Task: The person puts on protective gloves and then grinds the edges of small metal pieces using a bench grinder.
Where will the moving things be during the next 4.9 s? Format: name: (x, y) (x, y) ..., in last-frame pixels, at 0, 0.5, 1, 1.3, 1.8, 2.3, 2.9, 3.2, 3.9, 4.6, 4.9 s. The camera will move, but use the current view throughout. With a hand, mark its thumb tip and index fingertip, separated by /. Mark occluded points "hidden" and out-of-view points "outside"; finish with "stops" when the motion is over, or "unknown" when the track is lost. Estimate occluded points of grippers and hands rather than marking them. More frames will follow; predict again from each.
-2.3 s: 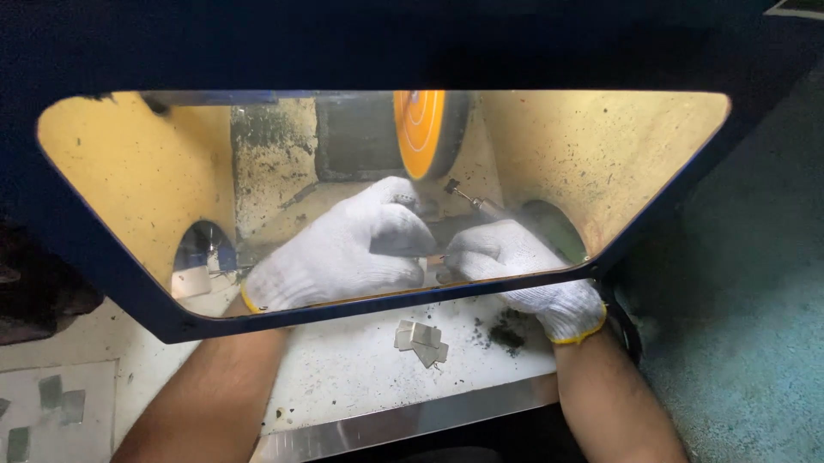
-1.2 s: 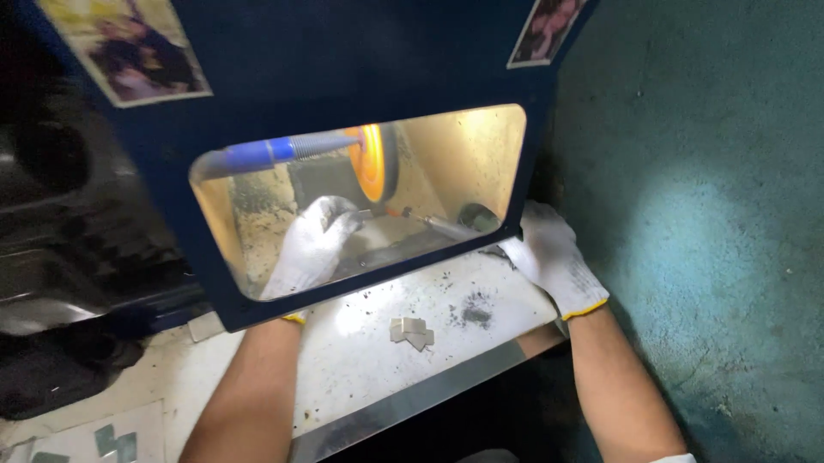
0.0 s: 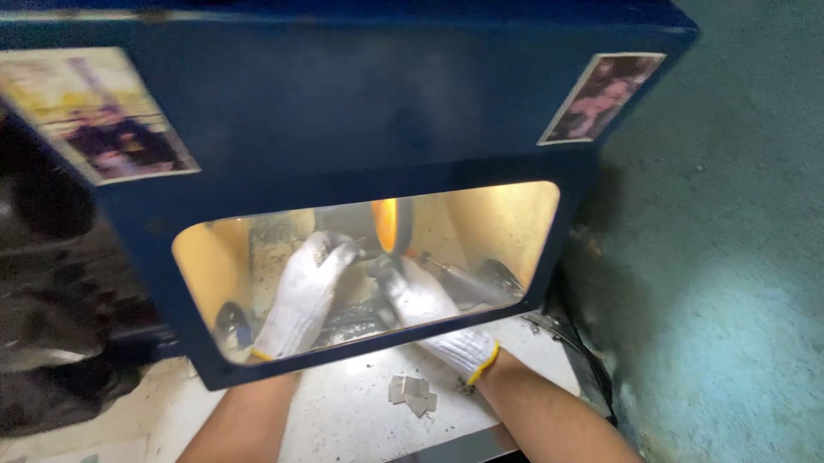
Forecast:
small rectangular metal piece: (359, 243) (368, 251) (377, 264) (390, 271) hidden hidden hidden hidden hidden (414, 263) (410, 262)
left hand: (351, 246)/(347, 234) (358, 252)/(353, 240) (368, 268)/(370, 255) (384, 277)/(383, 264) (395, 276)/(391, 259) (399, 251)/(409, 240) (359, 246)/(385, 239) (362, 249)/(386, 246) (364, 247)/(377, 248) (369, 248)/(369, 248) (382, 261)/(380, 251)
right hand: (378, 256)/(368, 268) (387, 304)/(396, 285) (518, 315)/(508, 263) (403, 284)/(412, 259) (400, 247)/(392, 258) (399, 236)/(384, 253) (398, 234)/(385, 253) (400, 241)/(388, 254) (391, 227)/(381, 242) (426, 232)/(424, 252) (418, 246)/(423, 272)

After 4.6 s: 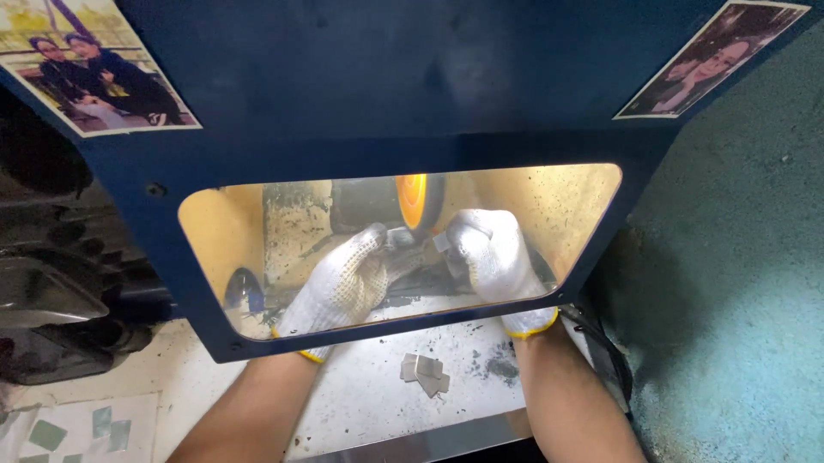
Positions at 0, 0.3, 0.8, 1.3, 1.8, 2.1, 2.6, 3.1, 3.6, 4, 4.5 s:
small rectangular metal piece: (442, 242) (438, 242) (417, 243) (422, 234) (418, 234) (416, 235) (413, 235) (411, 232) (403, 234) (403, 237) (411, 240)
left hand: (396, 223)/(395, 222) (410, 238)/(408, 227) (411, 245)/(410, 226) (412, 253)/(414, 236) (408, 245)/(406, 225) (404, 248)/(408, 232) (410, 251)/(406, 231) (406, 246)/(403, 223) (399, 257)/(401, 227) (392, 249)/(396, 226) (394, 251)/(396, 235)
right hand: (457, 210)/(453, 231) (449, 224)/(452, 253) (412, 242)/(407, 256) (416, 240)/(410, 235) (415, 224)/(410, 219) (419, 230)/(419, 225) (417, 249)/(405, 249) (414, 235)/(415, 228) (394, 245)/(401, 237) (395, 252)/(404, 240) (409, 237)/(412, 230)

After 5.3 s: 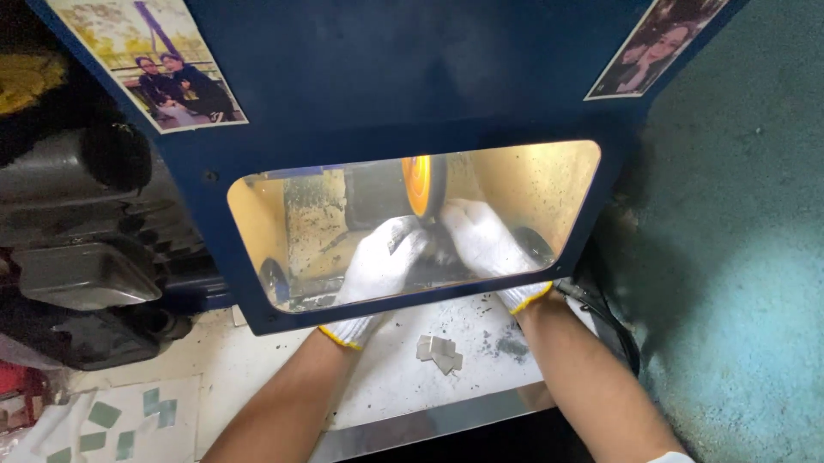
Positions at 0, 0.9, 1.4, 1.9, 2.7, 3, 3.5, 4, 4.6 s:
left hand: (433, 231)/(422, 213) (415, 222)/(417, 200) (421, 232)/(416, 215) (421, 228)/(423, 209) (420, 224)/(408, 211) (419, 224)/(412, 216) (420, 222)/(420, 207) (415, 206)/(420, 200) (402, 208)/(430, 212)
right hand: (433, 205)/(420, 218) (431, 204)/(418, 220) (428, 213)/(416, 224) (430, 210)/(416, 213) (423, 220)/(421, 224) (405, 224)/(405, 226) (427, 207)/(421, 206) (429, 199)/(425, 205) (428, 196)/(421, 199)

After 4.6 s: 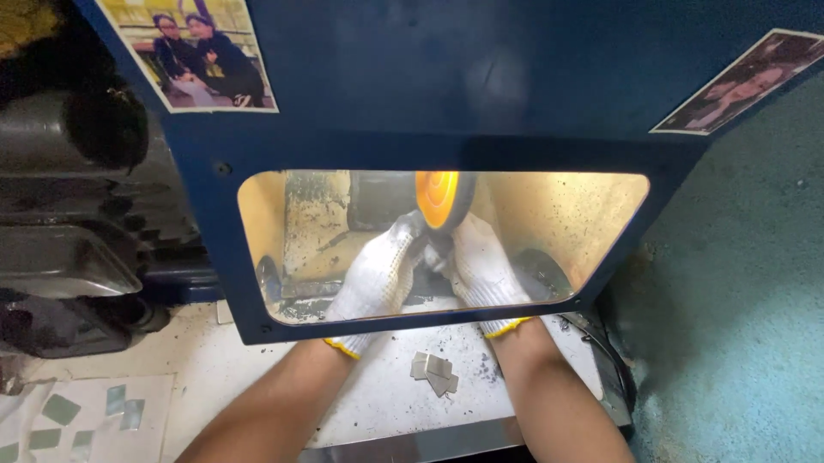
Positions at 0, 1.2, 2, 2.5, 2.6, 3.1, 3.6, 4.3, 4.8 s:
small rectangular metal piece: hidden hidden hidden (443, 303) (446, 286) (440, 240) hidden hidden (433, 261)
left hand: (421, 220)/(447, 227) (430, 232)/(439, 219) (406, 231)/(419, 242) (435, 268)/(440, 258) (448, 290)/(445, 275) (440, 252)/(434, 238) (427, 236)/(444, 234) (431, 227)/(446, 242) (433, 267)/(436, 240)
right hand: (444, 209)/(434, 210) (431, 232)/(428, 236) (444, 266)/(441, 269) (436, 283)/(441, 271) (440, 280)/(442, 268) (446, 242)/(435, 237) (439, 234)/(426, 233) (436, 240)/(419, 249) (440, 256)/(432, 252)

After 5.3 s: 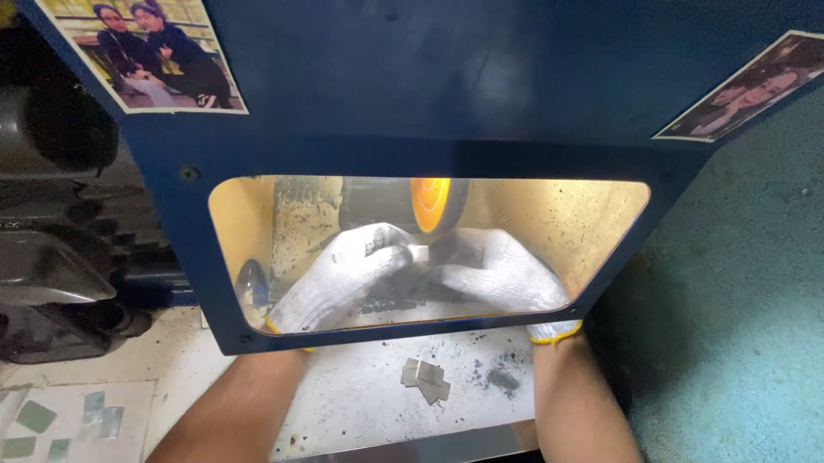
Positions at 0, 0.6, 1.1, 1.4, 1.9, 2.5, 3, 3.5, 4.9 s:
left hand: (405, 253)/(409, 241) (407, 249)/(414, 236) (410, 254)/(416, 240) (411, 257)/(417, 245) (413, 254)/(415, 242) (414, 234)/(413, 226) (421, 244)/(420, 232) (420, 251)/(422, 243) (431, 253)/(450, 240)
right hand: (416, 267)/(414, 255) (430, 280)/(425, 262) (427, 251)/(434, 256) (401, 260)/(418, 256) (420, 243)/(419, 235) (419, 225)/(423, 213) (417, 233)/(423, 232) (424, 240)/(417, 237) (407, 234)/(399, 243)

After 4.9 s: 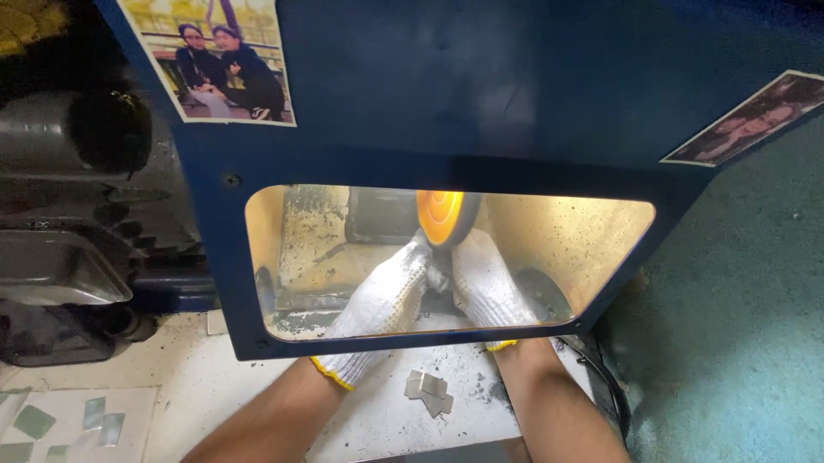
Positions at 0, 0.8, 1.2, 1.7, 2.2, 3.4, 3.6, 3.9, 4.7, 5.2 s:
small rectangular metal piece: hidden (423, 264) (434, 255) (442, 252) (432, 244) hidden hidden hidden (441, 275) (443, 249)
left hand: (436, 263)/(453, 251) (411, 263)/(411, 253) (422, 265)/(417, 249) (432, 261)/(425, 250) (427, 244)/(424, 235) (419, 261)/(424, 251) (419, 244)/(414, 235) (420, 233)/(415, 226) (437, 276)/(433, 285) (435, 254)/(433, 238)
right hand: (414, 243)/(404, 251) (415, 258)/(426, 243) (419, 253)/(418, 242) (427, 246)/(439, 236) (434, 239)/(433, 230) (427, 246)/(425, 245) (435, 233)/(427, 227) (426, 222)/(428, 220) (451, 265)/(441, 259) (445, 245)/(439, 270)

